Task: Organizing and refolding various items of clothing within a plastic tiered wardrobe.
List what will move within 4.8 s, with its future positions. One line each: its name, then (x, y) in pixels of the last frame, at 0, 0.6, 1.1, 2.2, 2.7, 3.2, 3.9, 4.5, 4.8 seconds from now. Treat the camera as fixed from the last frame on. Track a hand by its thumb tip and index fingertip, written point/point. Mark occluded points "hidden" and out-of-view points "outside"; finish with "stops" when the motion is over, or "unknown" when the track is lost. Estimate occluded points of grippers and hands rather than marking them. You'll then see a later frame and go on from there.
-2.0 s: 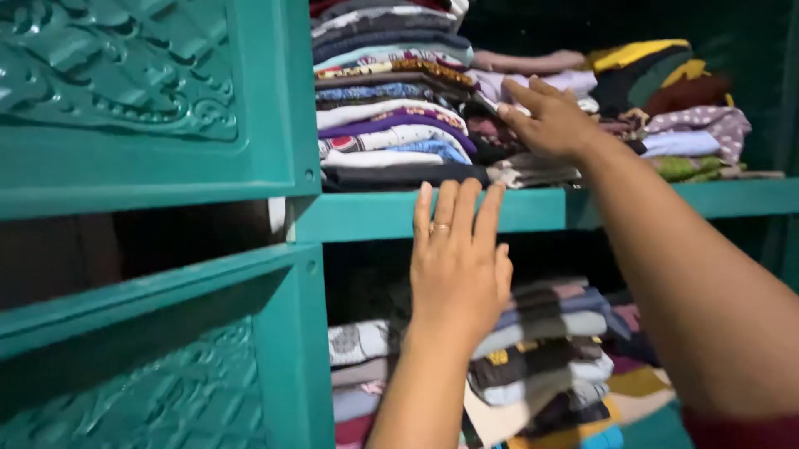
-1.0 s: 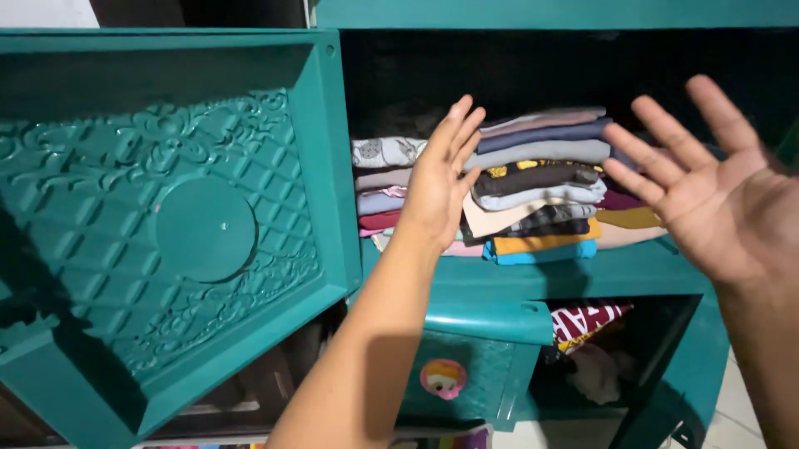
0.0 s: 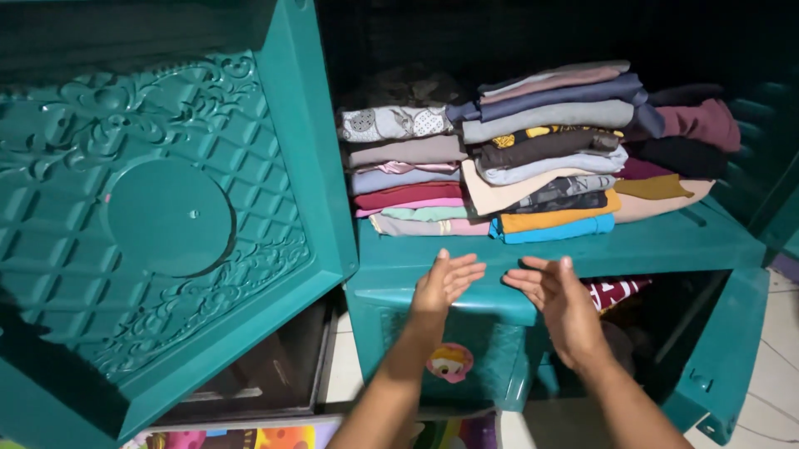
dark bow-print pants: hidden (489, 292) (489, 292) (531, 288) hidden hidden (504, 195) (569, 169) (546, 159)
teal wardrobe door with cartoon sticker: (452, 352) (432, 356) (441, 345) (414, 333) (437, 321) (400, 309) stops
left hand: (441, 252)/(474, 258) (481, 311)/(489, 304) (484, 351)/(485, 328) (482, 364)/(498, 355) (515, 352)/(507, 297) (546, 148)/(477, 56) (430, 46)/(418, 20) (465, 46)/(452, 16) outside
right hand: (570, 258)/(525, 261) (548, 283)/(513, 292) (569, 271)/(549, 270) (563, 281)/(569, 267) unknown

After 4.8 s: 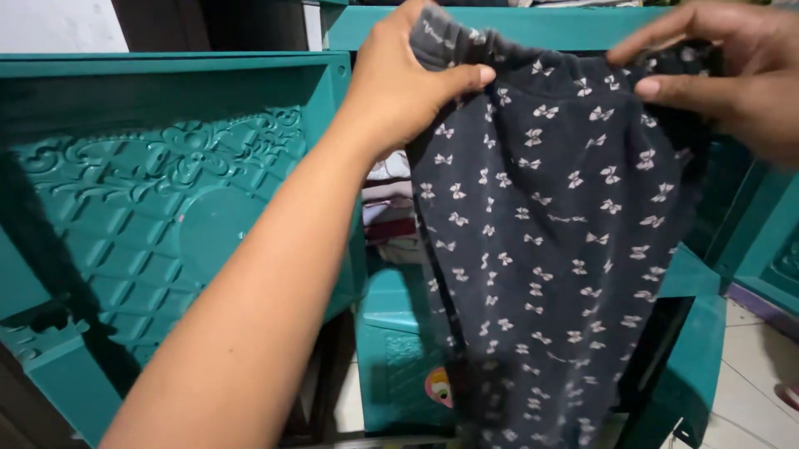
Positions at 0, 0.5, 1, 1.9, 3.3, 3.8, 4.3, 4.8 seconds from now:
dark bow-print pants: (549, 231) (557, 203) (590, 229) (535, 262) (520, 260) (513, 309) (529, 246) (598, 295)
left hand: (486, 77)/(455, 35) outside (428, 108)/(462, 94) (479, 140)/(525, 156) (489, 133)/(477, 99) (513, 169)/(486, 104) (639, 397)/(658, 377) (414, 318)/(452, 303)
right hand: (638, 89)/(623, 47) (667, 23)/(636, 30) (673, 47)/(650, 79) (636, 214)/(563, 254) (673, 139)/(647, 108) (545, 191)/(555, 213) (567, 89)/(558, 107) unknown

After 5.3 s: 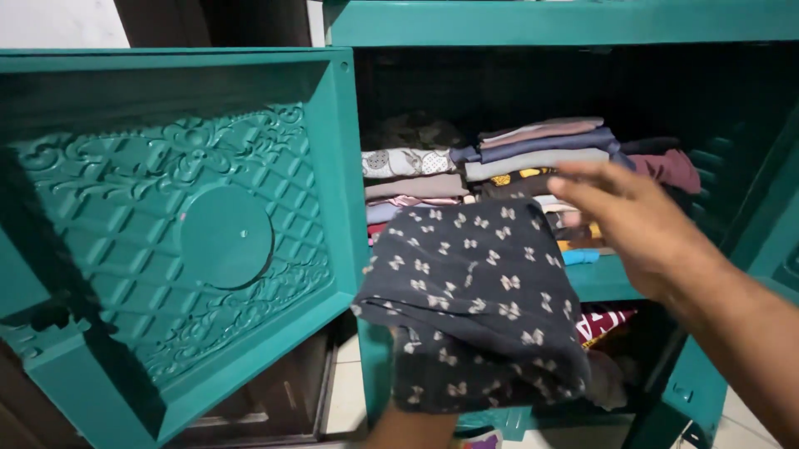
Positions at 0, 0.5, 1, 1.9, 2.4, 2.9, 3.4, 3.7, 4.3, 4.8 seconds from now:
dark bow-print pants: (477, 299) (561, 308) (508, 272) (589, 290) (737, 202) (753, 105) (672, 104) (669, 134) stops
left hand: (396, 291)/(421, 277) (483, 239)/(422, 180) (499, 173)/(472, 178) (463, 126)/(491, 125) (450, 161)/(511, 134) (508, 152)/(571, 132) (491, 161)/(554, 140) (443, 181)/(502, 155) (482, 181)/(489, 166) (531, 149)/(528, 135)
right hand: (546, 190)/(537, 181) (546, 242)/(534, 238) (544, 309)/(543, 264) (637, 273)/(600, 276) (756, 207)/(739, 186) (675, 162)/(707, 146) (657, 153)/(659, 130) (601, 156)/(608, 123) (517, 216)/(532, 171) (512, 224)/(532, 187)

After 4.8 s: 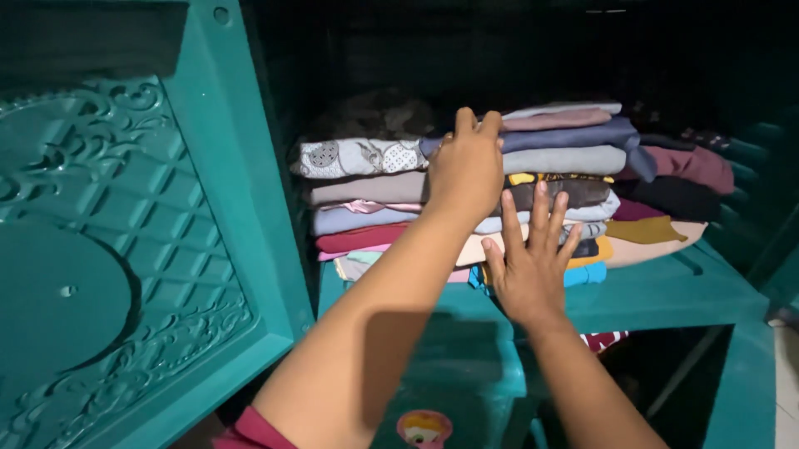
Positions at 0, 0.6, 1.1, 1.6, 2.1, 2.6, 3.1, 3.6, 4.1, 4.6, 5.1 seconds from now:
left hand: (500, 146)/(494, 128) (472, 157)/(482, 128) (465, 121)/(479, 94) (484, 157)/(482, 127) (537, 181)/(569, 87) (538, 165)/(550, 87) (528, 208)/(561, 91) (535, 222)/(545, 122) (487, 299)/(472, 232) (481, 296)/(465, 232) (470, 316)/(443, 243)
right hand: (485, 242)/(506, 195) (485, 240)/(505, 193) (487, 242)/(506, 195) (490, 242)/(511, 195) (504, 239)/(540, 203) (538, 228)/(575, 208) (548, 228)/(576, 202) (547, 227)/(581, 204) (534, 258)/(572, 224) (517, 283)/(563, 233) (564, 321)/(572, 248)

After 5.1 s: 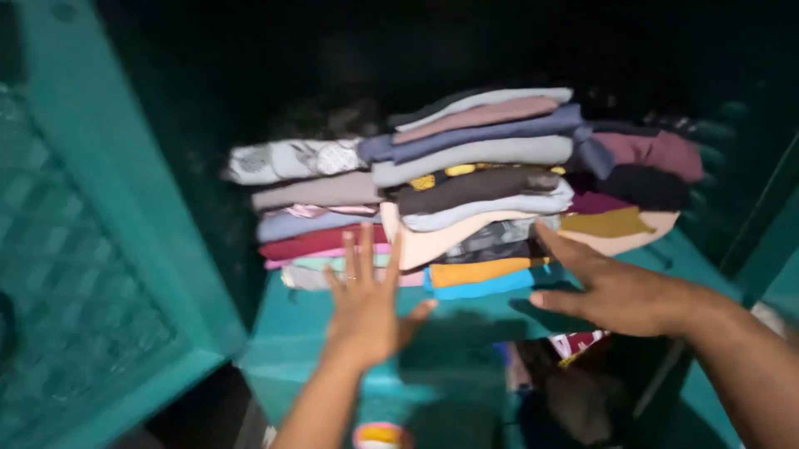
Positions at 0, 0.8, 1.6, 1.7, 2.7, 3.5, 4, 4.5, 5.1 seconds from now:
left hand: (438, 296)/(405, 218) (600, 256)/(580, 216) (609, 126)/(566, 50) (600, 135)/(557, 60) (483, 33)/outside (465, 44)/outside (443, 31)/outside (388, 47)/(330, 10) (385, 53)/(359, 45)
right hand: (538, 295)/(546, 216) (773, 179)/(721, 136) (691, 130)/(694, 87) (681, 130)/(688, 86) (534, 92)/(531, 8) (535, 137)/(484, 72) (527, 126)/(489, 70) (457, 48)/outside (388, 22)/outside

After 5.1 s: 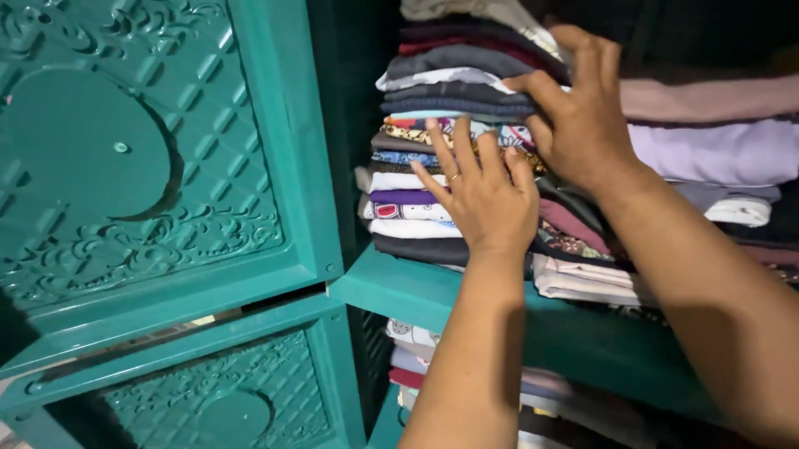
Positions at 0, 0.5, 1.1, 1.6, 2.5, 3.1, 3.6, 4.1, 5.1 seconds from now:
left hand: (510, 152)/(491, 137) (521, 71)/(489, 10) (490, 77)/outside (491, 93)/outside (461, 106)/(439, 51) (472, 154)/(470, 138) (470, 166)/(458, 145) (466, 166)/(455, 119) (444, 172)/(453, 161)
right hand: (529, 124)/(511, 90) (532, 123)/(522, 91) (535, 133)/(530, 103) (531, 140)/(524, 102) (537, 134)/(526, 102) (521, 149)/(507, 121) (504, 147)/(516, 115) (523, 155)/(511, 146) (488, 199)/(509, 141)

